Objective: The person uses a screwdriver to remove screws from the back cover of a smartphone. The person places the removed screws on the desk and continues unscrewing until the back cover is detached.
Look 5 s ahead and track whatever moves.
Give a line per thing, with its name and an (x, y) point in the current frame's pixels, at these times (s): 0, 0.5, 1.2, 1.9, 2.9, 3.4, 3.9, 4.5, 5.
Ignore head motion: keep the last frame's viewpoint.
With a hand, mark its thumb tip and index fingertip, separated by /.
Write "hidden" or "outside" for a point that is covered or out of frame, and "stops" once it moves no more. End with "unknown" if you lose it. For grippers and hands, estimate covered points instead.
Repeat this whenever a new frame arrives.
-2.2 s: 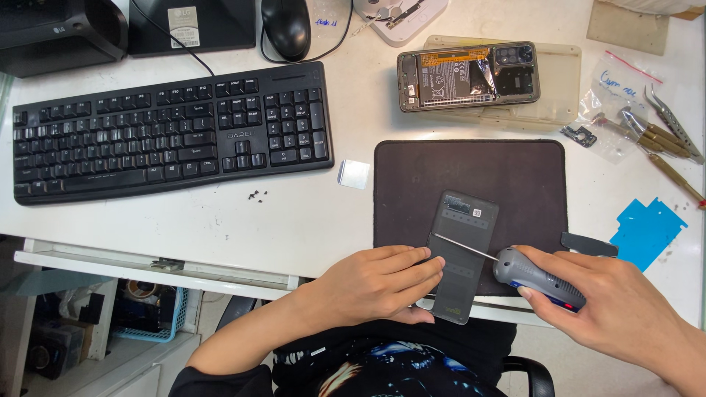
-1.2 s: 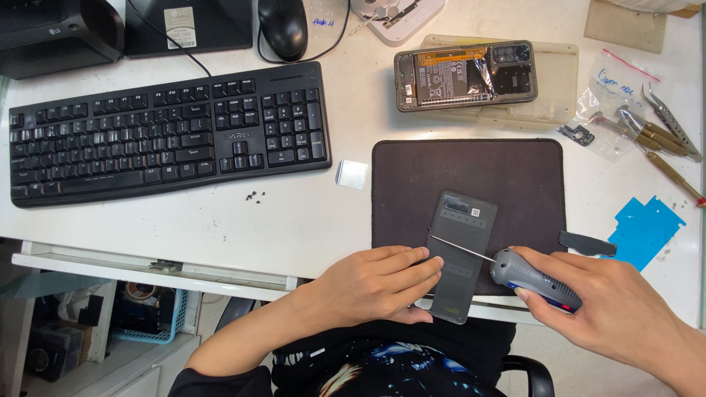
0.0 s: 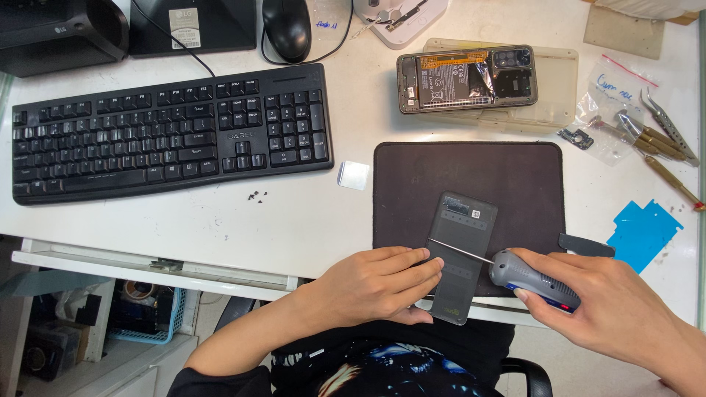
grey electric screwdriver: (529, 280) (529, 279) (527, 282) (527, 287) (532, 292) (492, 303) (533, 289) (536, 285) (533, 277)
dark phone back cover: (457, 258) (457, 259) (456, 256) (456, 255) (460, 234) stops
left hand: (432, 324)/(433, 278) (433, 323)/(434, 279) (432, 322)/(431, 275) (432, 319)/(425, 280) (438, 281)/(435, 249) (425, 251)/(438, 253) (247, 200)/(248, 187) (237, 198)/(230, 170) (428, 310)/(434, 212)
right hand: (516, 298)/(515, 250) (516, 297)/(514, 249) (516, 302)/(511, 254) (518, 309)/(509, 260) (529, 309)/(518, 265) (497, 318)/(479, 278) (535, 305)/(528, 273) (537, 295)/(526, 267) (526, 296)/(528, 244)

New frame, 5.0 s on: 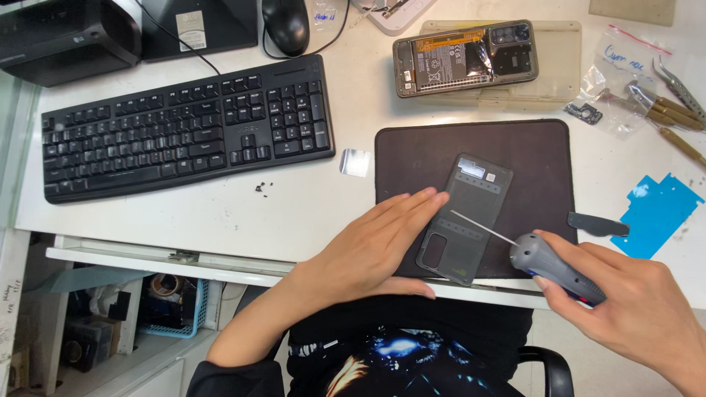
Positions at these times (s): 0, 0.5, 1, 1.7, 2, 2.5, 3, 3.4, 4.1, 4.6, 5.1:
grey electric screwdriver: (548, 266) (539, 270) (534, 272) (536, 279) (534, 281) (533, 281) (533, 281) (533, 282) (532, 284) stops
left hand: (432, 300)/(435, 200) (445, 280)/(438, 180) stops
right hand: (541, 286)/(542, 233) (534, 292)/(531, 239) (528, 297)/(529, 246) (530, 303)/(531, 253) (527, 304)/(527, 253) (527, 306)/(525, 254) (525, 305)/(526, 255) (526, 306)/(524, 256) (525, 308)/(521, 255) stops

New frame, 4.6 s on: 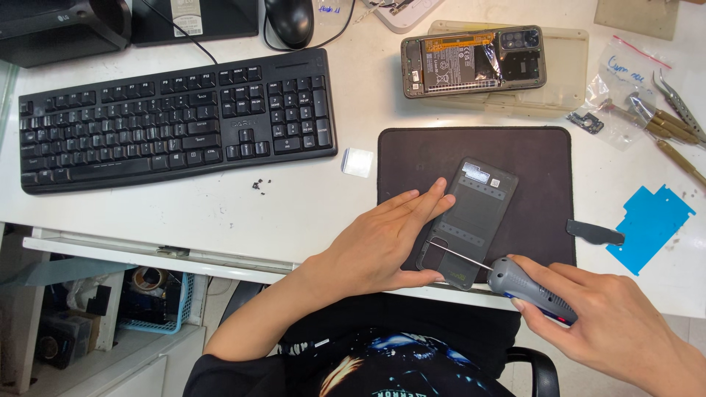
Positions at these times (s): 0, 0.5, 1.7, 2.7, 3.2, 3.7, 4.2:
left hand: (441, 285)/(439, 181) (442, 285)/(440, 183) (441, 286)/(438, 181) (440, 286)/(438, 181) (441, 285)/(437, 182) (439, 285)/(438, 183) (451, 274)/(454, 218)
right hand: (520, 311)/(518, 260) (517, 313)/(513, 262) (516, 313)/(514, 264) (515, 316)/(511, 265) (515, 318)/(508, 267) (515, 318)/(511, 271) (540, 308)/(535, 263)

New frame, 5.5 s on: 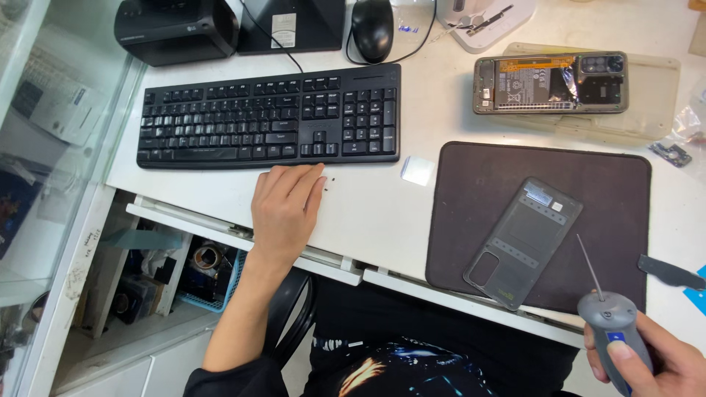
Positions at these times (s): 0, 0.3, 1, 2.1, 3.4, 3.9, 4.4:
grey electric screwdriver: (613, 331) (600, 337) (613, 332) (614, 335) (630, 376) (618, 369) (606, 375)
left hand: (322, 180)/(320, 166) (359, 206)/(355, 175) (496, 257)/(491, 248) (482, 298)/(489, 261) (505, 293)/(533, 244) (518, 285)/(526, 252) (519, 285)/(526, 252)
right hand: (612, 340)/(602, 307) (590, 351)/(593, 304) (600, 343)/(617, 300) (601, 349)/(615, 301) (621, 390)/(639, 344) (616, 396)/(630, 342) outside/(621, 348)

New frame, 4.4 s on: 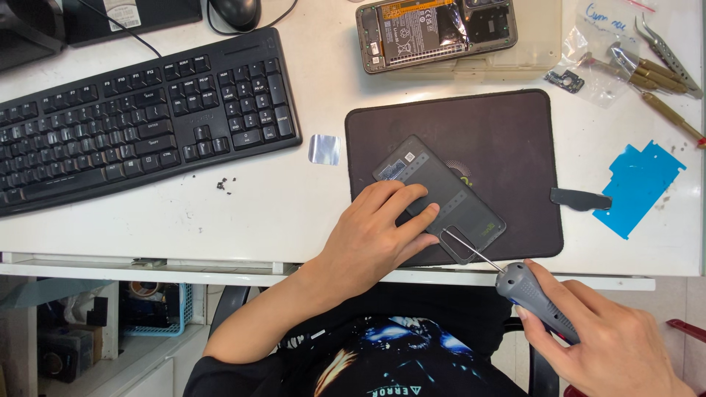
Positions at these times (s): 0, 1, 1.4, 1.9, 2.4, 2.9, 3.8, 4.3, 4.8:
grey electric screwdriver: (531, 297) (543, 313) (550, 315) (541, 315) (537, 301) (533, 296) (446, 312) (426, 315) (429, 313)
left hand: (433, 244)/(434, 210) (428, 238)/(433, 212) (428, 239)/(433, 213) (428, 240)/(433, 213) (427, 240)/(432, 213) (426, 240)/(432, 211) (399, 259)/(408, 265) (360, 240)/(373, 243) (368, 244)/(380, 251)
right hand: (527, 321)/(540, 269) (543, 336)/(543, 283) (547, 336)/(553, 287) (538, 338)/(541, 285) (531, 326)/(534, 268) (526, 321)/(535, 267) (463, 322)/(429, 290) (442, 316)/(406, 300) (445, 310)/(410, 302)

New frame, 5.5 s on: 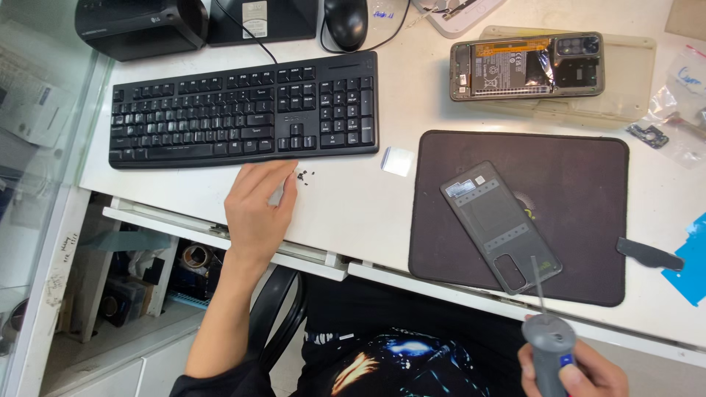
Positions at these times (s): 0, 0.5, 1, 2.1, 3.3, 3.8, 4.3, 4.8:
grey electric screwdriver: (553, 353) (616, 362) (654, 368) (533, 309) (579, 321) (553, 302) (543, 299) (543, 297)
dark phone back cover: (501, 227) (501, 227) (520, 227) (254, 247) (553, 238) (544, 237) stops
left hand: (293, 173)/(294, 161) (384, 217)/(397, 185) (514, 256)/(519, 207) (237, 236)/(233, 225) (498, 295)/(488, 246) (483, 275)/(472, 240) stops
right hand: (565, 366)/(537, 325) (623, 369)/(605, 330) (663, 375)/(634, 334) (499, 308)/(557, 246) (568, 345)/(587, 283) (541, 324)/(556, 262) (532, 321)/(548, 262) (533, 320)/(544, 259)

